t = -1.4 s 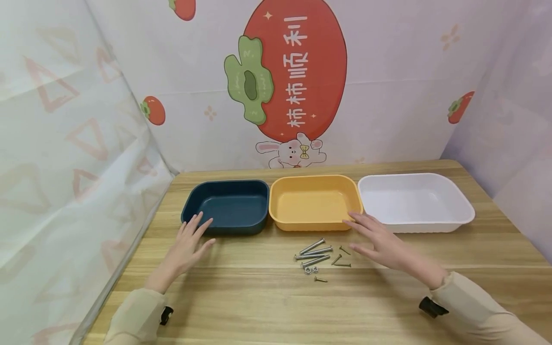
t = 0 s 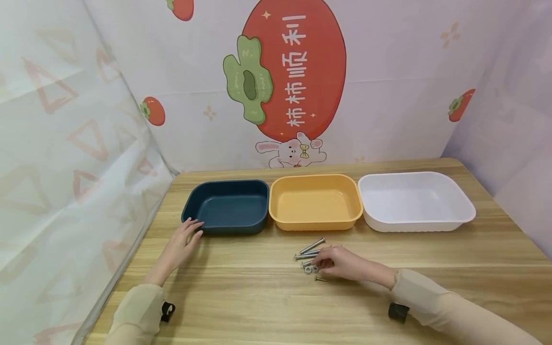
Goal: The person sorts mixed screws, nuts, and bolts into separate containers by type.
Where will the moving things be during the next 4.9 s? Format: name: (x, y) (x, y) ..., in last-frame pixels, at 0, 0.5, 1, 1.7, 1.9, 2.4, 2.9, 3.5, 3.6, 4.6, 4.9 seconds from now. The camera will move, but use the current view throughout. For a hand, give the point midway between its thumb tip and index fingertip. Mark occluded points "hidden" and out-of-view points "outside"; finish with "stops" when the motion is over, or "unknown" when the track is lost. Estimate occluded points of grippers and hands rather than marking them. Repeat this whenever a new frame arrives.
silver hex nut: (316, 270) (315, 270) (315, 271) (308, 265) (302, 259) (288, 244) (277, 233) (269, 226) (268, 225) (261, 214) (258, 211)
right hand: (316, 272) (315, 273) (315, 274) (307, 268) (301, 262) (287, 247) (277, 237) (267, 227) (266, 226) (258, 215) (256, 212)

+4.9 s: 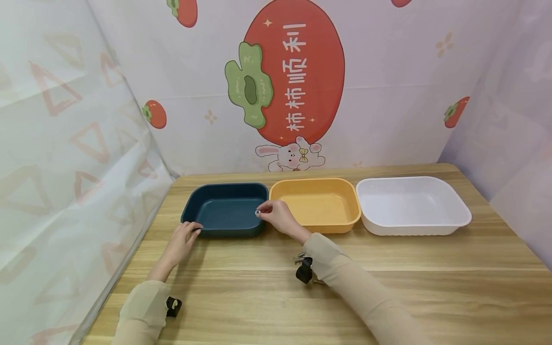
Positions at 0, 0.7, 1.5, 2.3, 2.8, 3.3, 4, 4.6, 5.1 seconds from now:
right hand: (256, 214) (252, 211) (261, 219) (279, 238) (297, 251) (305, 267) (307, 273) stops

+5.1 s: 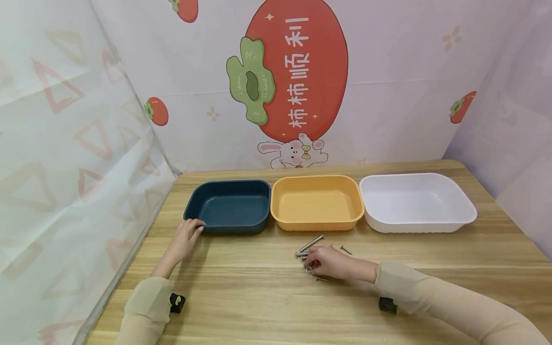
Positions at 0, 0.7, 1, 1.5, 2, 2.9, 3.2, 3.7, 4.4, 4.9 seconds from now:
silver hex nut: (310, 270) (308, 269) (305, 265) (296, 254) (286, 243) (272, 225) (266, 222) (260, 219) (255, 214) hidden
right hand: (309, 272) (307, 271) (303, 266) (295, 256) (285, 246) (272, 226) (265, 224) (258, 220) (252, 215) (252, 213)

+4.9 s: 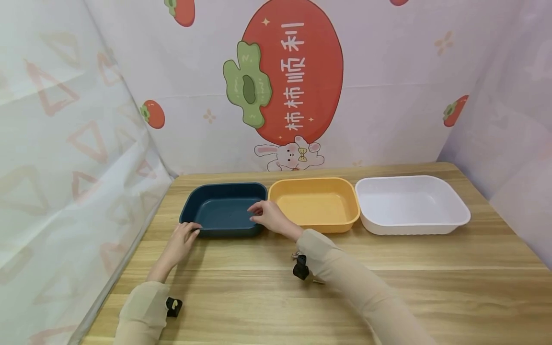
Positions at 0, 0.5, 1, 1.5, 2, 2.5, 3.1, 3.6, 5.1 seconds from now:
left hand: (198, 231) (201, 230) (214, 227) (234, 225) (256, 223) (275, 225) (283, 229) stops
right hand: (248, 216) (259, 220) (276, 228) (296, 234) (313, 242) (323, 247) stops

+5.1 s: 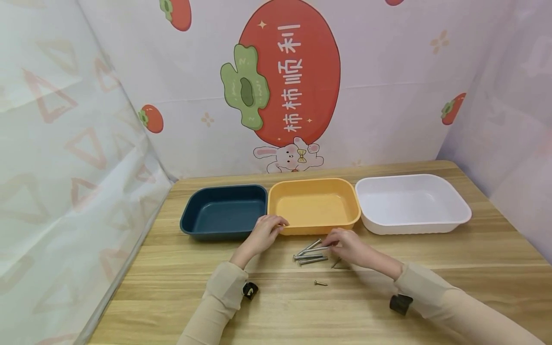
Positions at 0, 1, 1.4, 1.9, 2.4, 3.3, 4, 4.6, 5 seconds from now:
long silver bolt: (318, 249) (323, 220) (323, 214) (318, 210) (322, 220) hidden hidden hidden hidden
right hand: (327, 249) (335, 221) (333, 215) (327, 211) (323, 206) (321, 235) (318, 246) stops

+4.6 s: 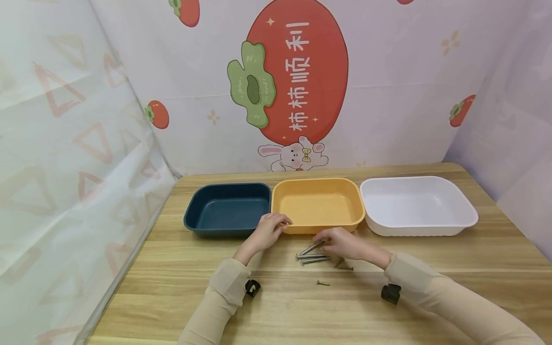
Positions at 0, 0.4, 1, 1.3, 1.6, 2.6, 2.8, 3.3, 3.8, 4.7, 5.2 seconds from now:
long silver bolt: (312, 248) (312, 248) (316, 251) (316, 252) (315, 252) (323, 233) (324, 226) (327, 211) (326, 206) (327, 203) (325, 199)
right hand: (318, 247) (319, 248) (321, 251) (323, 251) (323, 250) (331, 235) (332, 228) (335, 213) (333, 206) (329, 202) (327, 219)

